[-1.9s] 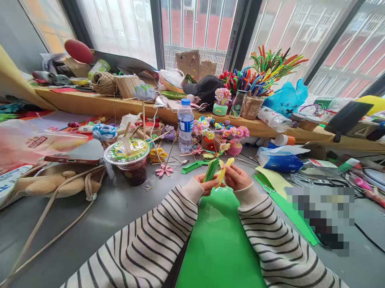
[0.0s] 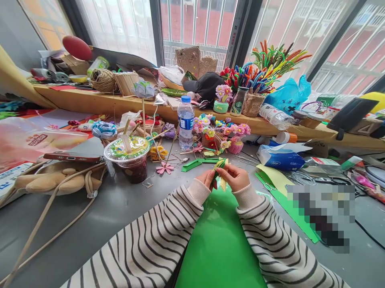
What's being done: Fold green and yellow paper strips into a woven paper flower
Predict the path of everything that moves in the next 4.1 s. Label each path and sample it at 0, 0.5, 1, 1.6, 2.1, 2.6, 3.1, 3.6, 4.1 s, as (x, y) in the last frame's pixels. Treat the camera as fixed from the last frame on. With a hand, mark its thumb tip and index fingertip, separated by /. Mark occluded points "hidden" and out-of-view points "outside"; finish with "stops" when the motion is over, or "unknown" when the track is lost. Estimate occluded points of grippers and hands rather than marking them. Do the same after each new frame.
folded yellow paper strip: (223, 181) (228, 176) (230, 175) (235, 174) (235, 174) (232, 178) (231, 181) (231, 181) (227, 182)
left hand: (216, 170)/(217, 184) (208, 166)/(213, 172) (204, 160)/(214, 165) (213, 169)/(211, 173) (208, 164)/(208, 172) (210, 162)/(214, 171) (213, 168)/(214, 177) (216, 171)/(217, 174) (222, 176)/(219, 178)
right hand: (217, 171)/(216, 168) (222, 166)/(223, 173) (226, 164)/(223, 167) (230, 161)/(228, 165) (229, 162)/(227, 165) (225, 166)/(222, 167) (222, 168)/(222, 172) stops

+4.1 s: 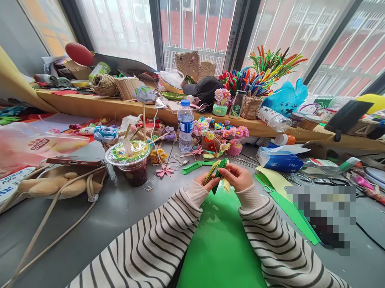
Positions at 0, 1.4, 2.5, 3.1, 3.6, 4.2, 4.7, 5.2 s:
folded yellow paper strip: (226, 184) (225, 184) (215, 199) stops
bunch of folded green paper strips: (218, 175) (217, 177) (216, 210) stops
folded yellow and green paper piece: (212, 170) (211, 171) (197, 164) stops
left hand: (221, 178)/(218, 180) (215, 175)/(214, 175) (205, 167)/(204, 170) stops
right hand: (219, 170)/(219, 172) (218, 170)/(219, 176) (208, 188)/(214, 196) stops

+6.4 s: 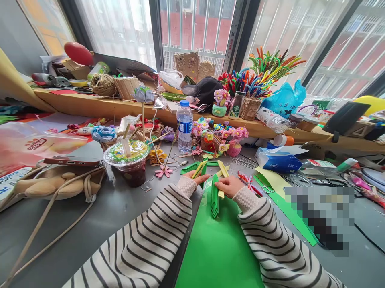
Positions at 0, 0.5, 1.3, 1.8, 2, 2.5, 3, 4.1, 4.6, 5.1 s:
folded yellow paper strip: (221, 192) (221, 200) (221, 198) (228, 187) (227, 187) (226, 183) (219, 185) (225, 180) (222, 191) (218, 193)
bunch of folded green paper strips: (215, 198) (217, 207) (208, 206) (209, 209) stops
folded yellow and green paper piece: (199, 170) (201, 170) (200, 170) (212, 172) (212, 171) (204, 167) (209, 176) (193, 181) (199, 191) (200, 191)
left hand: (212, 175)/(199, 178) (210, 175)/(202, 180) (209, 174)/(204, 179) (219, 176)/(217, 186) (219, 175)/(217, 184) (207, 167)/(213, 175) (216, 173)/(218, 182) (200, 187)/(196, 193) (202, 201)/(194, 202) (201, 201)/(195, 201)
right hand: (216, 185)/(223, 194) (212, 191)/(220, 201) (211, 188)/(219, 199) (218, 172)/(214, 173) (217, 174)/(212, 174) (220, 168)/(215, 168) (213, 173)/(208, 174) (241, 187)/(236, 174) (210, 197)/(217, 197) (209, 199)/(215, 200)

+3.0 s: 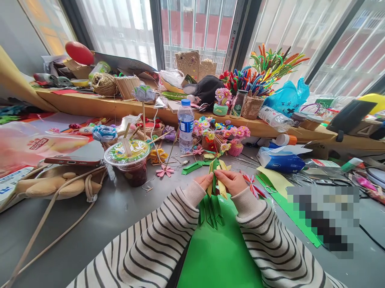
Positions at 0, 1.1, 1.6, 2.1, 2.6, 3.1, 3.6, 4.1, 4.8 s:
folded yellow paper strip: (221, 185) (227, 180) (224, 191) (219, 193) (222, 189) (223, 189) (221, 189) (223, 184) (221, 180)
bunch of folded green paper strips: (211, 210) (211, 210) (211, 208) (212, 210) (211, 206) (212, 207) (212, 210) (216, 202) (215, 197)
folded yellow and green paper piece: (211, 176) (195, 181) (200, 191) (201, 191) (198, 183) (203, 182) (207, 187) (207, 182) (207, 180)
left hand: (218, 173)/(220, 182) (202, 187)/(197, 193) (204, 201)/(195, 202) (203, 201)/(196, 201) (200, 190)/(198, 197) (209, 191)/(208, 194) (209, 194)/(207, 195) (209, 190)/(207, 190) (210, 185)/(207, 186)
right hand: (214, 173)/(210, 174) (243, 188)/(238, 174) (212, 197)/(219, 197) (211, 199)/(217, 201) (216, 194)/(219, 197) (215, 194)/(219, 195) (215, 196)/(217, 195) (216, 191)/(217, 190) (216, 186)/(217, 184)

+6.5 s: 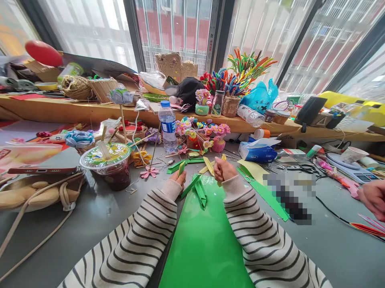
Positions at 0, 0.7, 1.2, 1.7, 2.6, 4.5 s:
folded yellow paper strip: (223, 161) (215, 167) (217, 165) (218, 165) (211, 168) hidden
bunch of folded green paper strips: (198, 190) (198, 190) (198, 190) (198, 192) (198, 192) (197, 180)
folded yellow and green paper piece: (182, 170) (179, 163) (180, 162) (187, 178) (187, 175) (187, 174)
right hand: (215, 156)/(219, 171) (226, 154)/(215, 153) (228, 154)/(217, 152) (207, 166)/(209, 170) (195, 172)/(202, 174) unknown

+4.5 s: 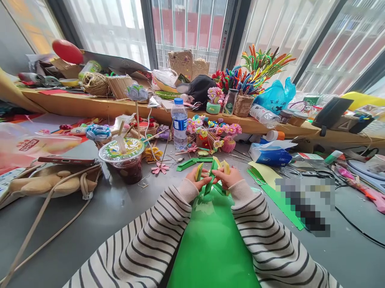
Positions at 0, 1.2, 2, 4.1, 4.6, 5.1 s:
folded yellow paper strip: hidden (229, 168) (223, 168) (221, 168) (215, 169) (214, 170)
bunch of folded green paper strips: (209, 179) (212, 180) (206, 173) (201, 171) stops
left hand: (214, 178)/(208, 173) (211, 181)/(210, 179) (208, 173)/(206, 177) stops

